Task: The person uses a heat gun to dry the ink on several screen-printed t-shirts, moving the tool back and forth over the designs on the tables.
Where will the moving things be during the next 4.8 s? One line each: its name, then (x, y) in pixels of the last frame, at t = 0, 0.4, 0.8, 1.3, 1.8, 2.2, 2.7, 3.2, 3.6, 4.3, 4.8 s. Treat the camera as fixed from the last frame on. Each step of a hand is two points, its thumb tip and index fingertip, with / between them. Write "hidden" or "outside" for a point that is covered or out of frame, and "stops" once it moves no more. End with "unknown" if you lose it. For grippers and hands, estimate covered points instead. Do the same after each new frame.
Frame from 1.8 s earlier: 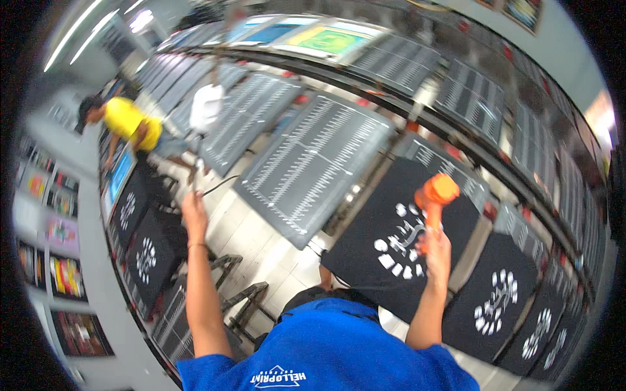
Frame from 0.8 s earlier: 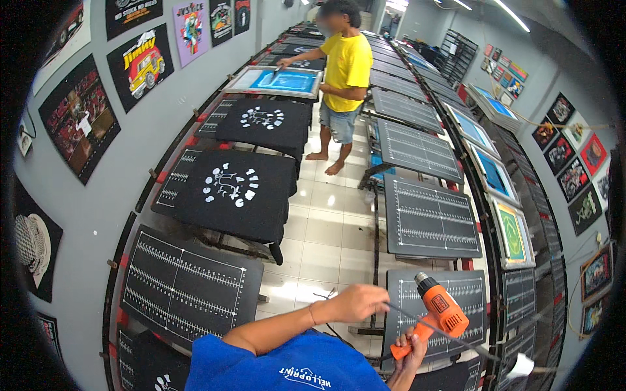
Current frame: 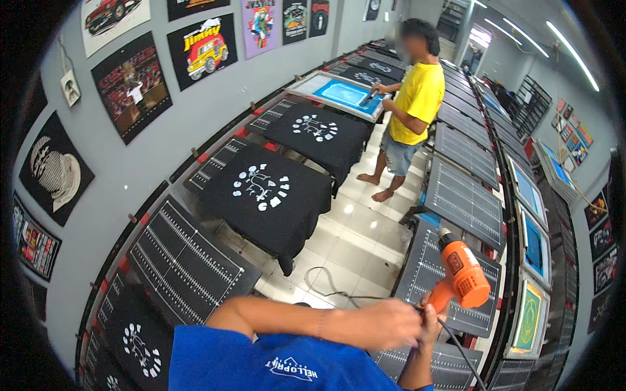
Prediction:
orange heat gun: (461, 275) (477, 230) (467, 251) (440, 265) (432, 266) (432, 269) (426, 267) (425, 267) (424, 264) (556, 200) (566, 127)
black power cord: (416, 308) (418, 270) (406, 282) (351, 301) (377, 301) (380, 305) (377, 303) (378, 302) (372, 301) (445, 274) (472, 183)
left hand: (411, 343)/(410, 335) outside (419, 359)/(421, 362) (302, 291)/(297, 291) (296, 314)/(291, 316) (297, 309)/(294, 313) (298, 308)/(294, 311) (298, 308)/(294, 312) (304, 304)/(302, 307) (372, 284)/(370, 289) (375, 223)/(370, 228)
right hand: (428, 305)/(441, 287) (451, 261)/(459, 245) (435, 278)/(449, 264) (421, 289)/(424, 280) (413, 292)/(416, 283) (412, 293)/(416, 285) (405, 293)/(409, 285) (404, 292)/(406, 289) (401, 288)/(403, 284) (551, 227)/(541, 210) (567, 131)/(561, 125)

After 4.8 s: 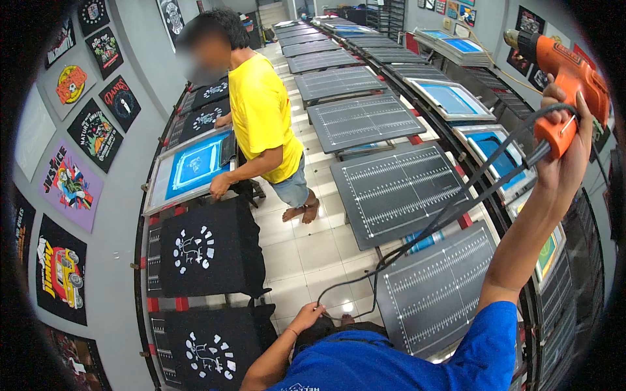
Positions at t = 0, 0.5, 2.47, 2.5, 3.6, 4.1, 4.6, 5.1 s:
orange heat gun: (567, 83) (518, 1) outside outside (279, 11) (285, 14) (299, 29) (303, 42)
black power cord: (411, 244) (366, 133) (250, 63) (248, 62) (263, 55) (277, 51) (288, 51) (291, 47)
left hand: (325, 307)/(325, 310) (306, 217)/(309, 219) (280, 112)/(278, 114) (278, 110)/(276, 112) (253, 93)/(255, 97) (263, 87)/(262, 90) (281, 65)/(283, 68) (287, 49)/(286, 50)
right hand: (577, 98)/(550, 75) (530, 2)/(523, 5) outside outside (281, 14)/(280, 17) (286, 17)/(286, 19) (292, 32)/(295, 33) (296, 41)/(297, 46)

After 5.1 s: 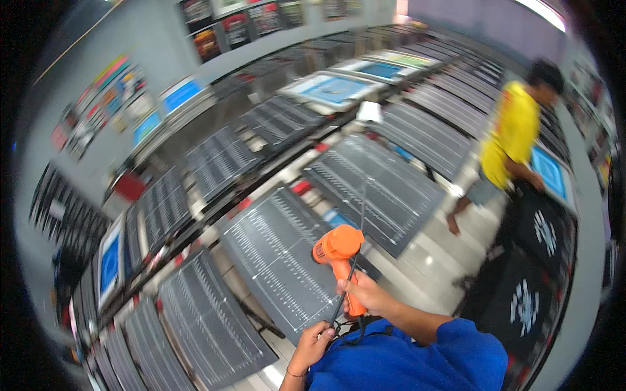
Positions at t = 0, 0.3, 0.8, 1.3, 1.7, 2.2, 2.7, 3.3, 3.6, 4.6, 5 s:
orange heat gun: (339, 252) (390, 290) (483, 357) outside outside outside outside outside outside outside outside
black power cord: (337, 308) (356, 340) (383, 345) (440, 309) (457, 270) (497, 249) (495, 248) (494, 247) (493, 248) (496, 251) (493, 247)
left hand: (333, 329)/(332, 332) (340, 360)/(336, 360) (385, 339)/(381, 340) (447, 273)/(444, 279) (475, 243)/(469, 243) (505, 267)/(493, 262) (503, 264)/(489, 258) (502, 265)/(488, 257) (502, 265)/(488, 257) (504, 268)/(492, 259) (501, 264)/(488, 257)
right hand: (340, 280)/(339, 279) (385, 310)/(387, 308) (463, 371)/(464, 364) outside outside outside outside outside outside outside outside

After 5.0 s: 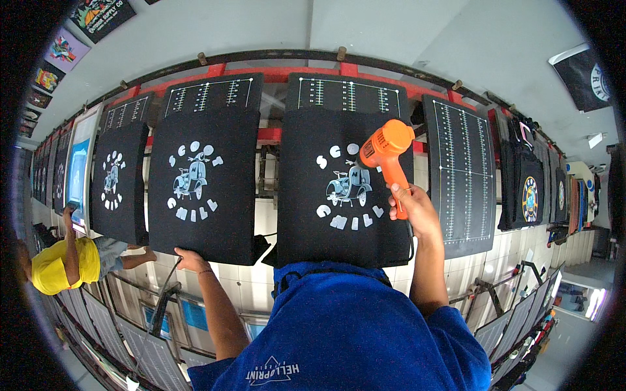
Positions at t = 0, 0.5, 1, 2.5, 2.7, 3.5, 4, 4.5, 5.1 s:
orange heat gun: (386, 151) (386, 161) (377, 163) (388, 172) (389, 173) (397, 184) (396, 188) (392, 173) (370, 164)
left hand: (176, 246)/(182, 260) (175, 246)/(181, 260) (175, 246)/(181, 260) (170, 234)/(174, 248) (169, 234)/(174, 250) (173, 243)/(180, 261) (176, 244)/(182, 260) (166, 244)/(176, 253) (163, 242)/(174, 253)
right hand: (394, 183)/(387, 189) (392, 198)/(384, 200) (384, 203)/(380, 206) (381, 213)/(377, 220) (381, 217)/(378, 221) (393, 223)/(390, 227) (394, 225)/(391, 229) (385, 208)/(382, 213) (373, 199)/(370, 203)

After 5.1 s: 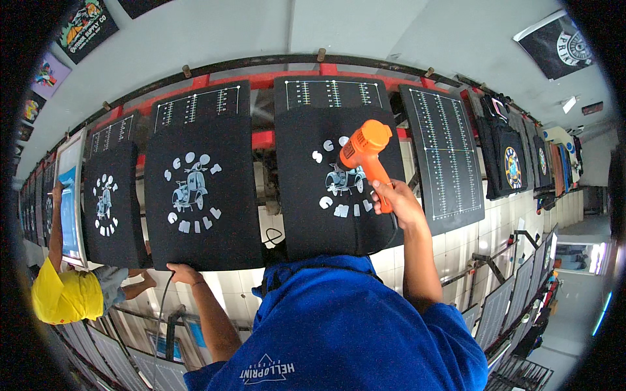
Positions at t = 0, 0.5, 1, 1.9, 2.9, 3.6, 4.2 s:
orange heat gun: (366, 150) (363, 160) (351, 162) (353, 170) (383, 171) (386, 160) (365, 156)
right hand: (375, 180)/(371, 186) (367, 196)/(365, 199) (357, 197)/(357, 203) (359, 209)/(360, 212) (386, 203)/(384, 207) (387, 190)/(384, 195) (374, 187)/(372, 194)

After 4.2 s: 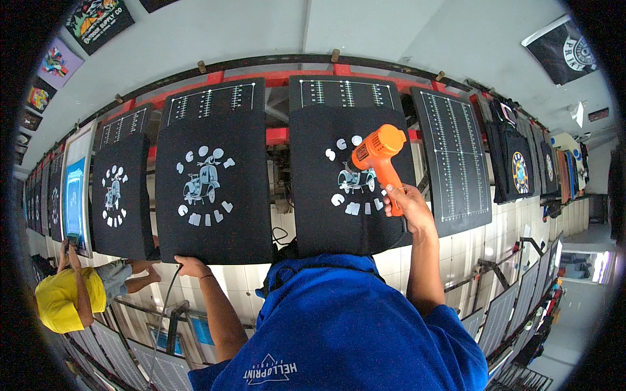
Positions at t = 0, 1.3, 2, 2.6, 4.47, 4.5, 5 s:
orange heat gun: (379, 153) (401, 165) (386, 175) (365, 168) (236, 184) (222, 182) (184, 143)
black power cord: (173, 280) (186, 282) (183, 282) (183, 282) (129, 285) (128, 285) (117, 269)
left hand: (175, 254)/(184, 265) (191, 252)/(197, 267) (190, 254)/(196, 267) (192, 253)/(195, 267) (127, 265)/(136, 265) (125, 263)/(135, 264) (115, 247)/(125, 246)
right hand: (388, 184)/(385, 192) (407, 195)/(404, 201) (393, 212)/(391, 215) (374, 207)/(372, 208) (246, 219)/(246, 222) (232, 220)/(234, 223) (184, 172)/(196, 178)

